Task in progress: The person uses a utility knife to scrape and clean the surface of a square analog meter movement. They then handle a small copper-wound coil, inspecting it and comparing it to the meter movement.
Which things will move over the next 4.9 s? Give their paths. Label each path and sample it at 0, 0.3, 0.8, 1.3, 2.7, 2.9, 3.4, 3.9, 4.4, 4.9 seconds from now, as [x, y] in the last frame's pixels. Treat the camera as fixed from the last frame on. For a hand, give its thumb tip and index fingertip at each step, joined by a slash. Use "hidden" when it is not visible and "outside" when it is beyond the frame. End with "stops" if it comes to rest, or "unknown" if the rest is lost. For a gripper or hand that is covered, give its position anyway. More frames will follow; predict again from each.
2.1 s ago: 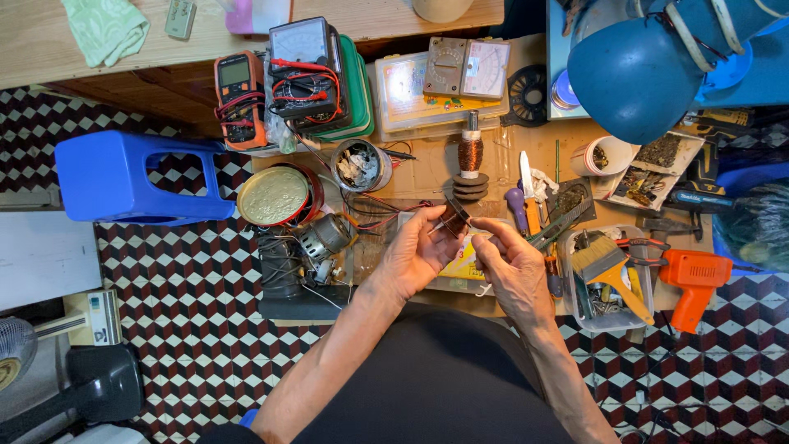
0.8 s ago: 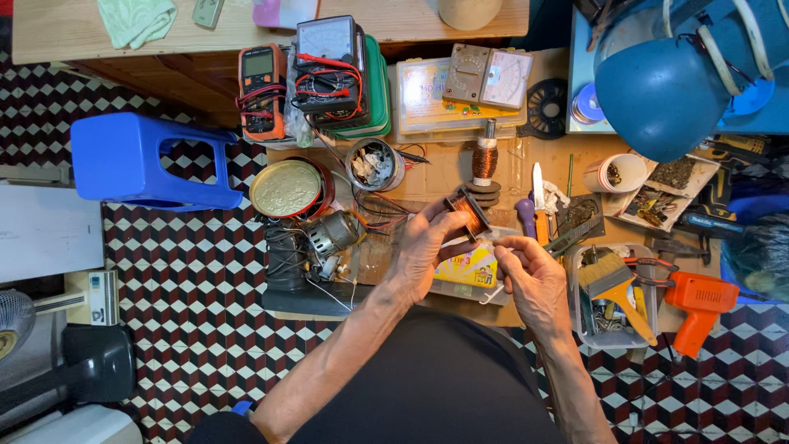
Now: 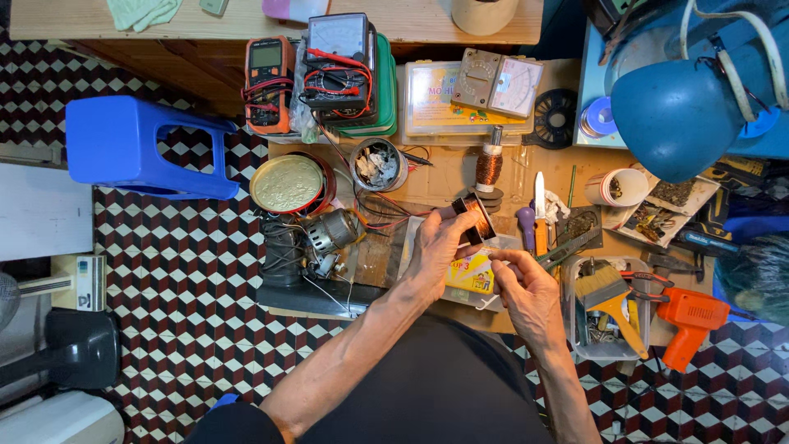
small copper-wound coil on black bobbin: [473, 220] [480, 221] [487, 219] [488, 221] [499, 231] [499, 231] [501, 230] [493, 219] [497, 222] [498, 226]
left hand: [472, 215]/[467, 212] [478, 218]/[474, 214] [495, 229]/[484, 213] [494, 230]/[482, 216] [505, 248]/[497, 215] [509, 249]/[496, 213] [512, 250]/[496, 211] [500, 237]/[486, 206] [505, 239]/[489, 205] [504, 243]/[489, 209]
right hand: [496, 265]/[490, 259] [498, 271]/[492, 258] [496, 272]/[488, 264] [518, 247]/[517, 237] [513, 238]/[511, 236] [515, 234]/[513, 235] [524, 220]/[525, 240] [518, 241]/[511, 235] [510, 242]/[510, 239] [509, 243]/[508, 244]

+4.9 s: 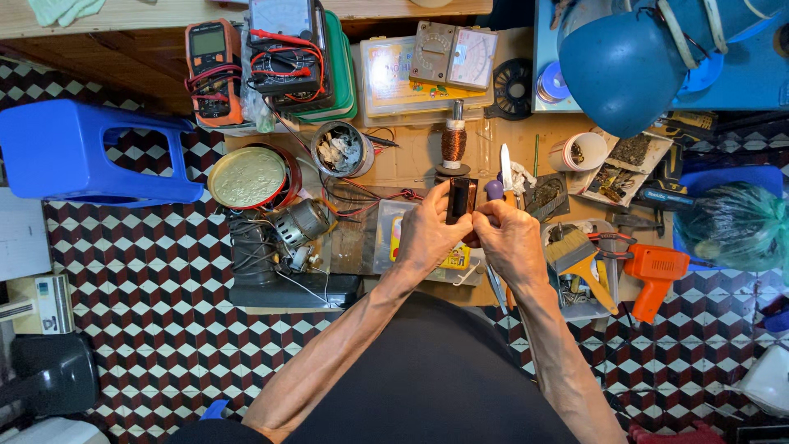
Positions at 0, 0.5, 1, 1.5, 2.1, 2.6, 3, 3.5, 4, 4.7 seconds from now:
small copper-wound coil on black bobbin: [462, 199] [464, 201] [467, 209] [469, 199] [472, 199] [462, 187] [467, 186] [465, 210] [456, 217] [464, 199]
left hand: [470, 215]/[453, 182] [470, 220]/[454, 182] [474, 224]/[464, 190] [473, 217]/[469, 191] [478, 219]/[468, 189] [473, 205]/[463, 185] [473, 200]/[459, 174] [453, 221]/[471, 196] [441, 227]/[456, 187] [452, 193]/[456, 184]
right hand: [475, 214]/[474, 216] [476, 204]/[474, 217] [484, 195]/[484, 225] [484, 210]/[476, 194] [484, 206]/[479, 188] [482, 195]/[471, 183] [500, 199]/[492, 188] [480, 190]/[474, 181] [469, 215]/[463, 191] [481, 198]/[479, 188]

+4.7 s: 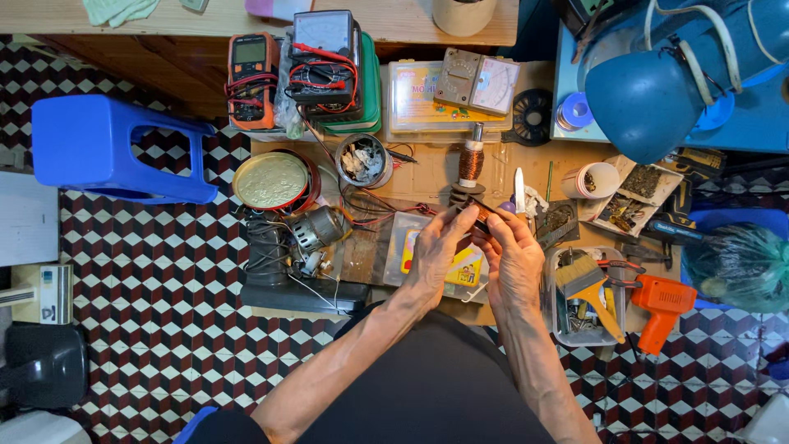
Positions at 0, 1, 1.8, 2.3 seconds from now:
small copper-wound coil on black bobbin: [481, 221] [475, 223] [475, 210] [462, 218]
left hand: [471, 214]/[473, 206] [462, 197]/[459, 200] [485, 215]/[465, 207] [467, 216]/[453, 211]
right hand: [498, 221]/[496, 211] [490, 227]/[482, 222] [491, 229]/[483, 221] [484, 236]/[480, 230]

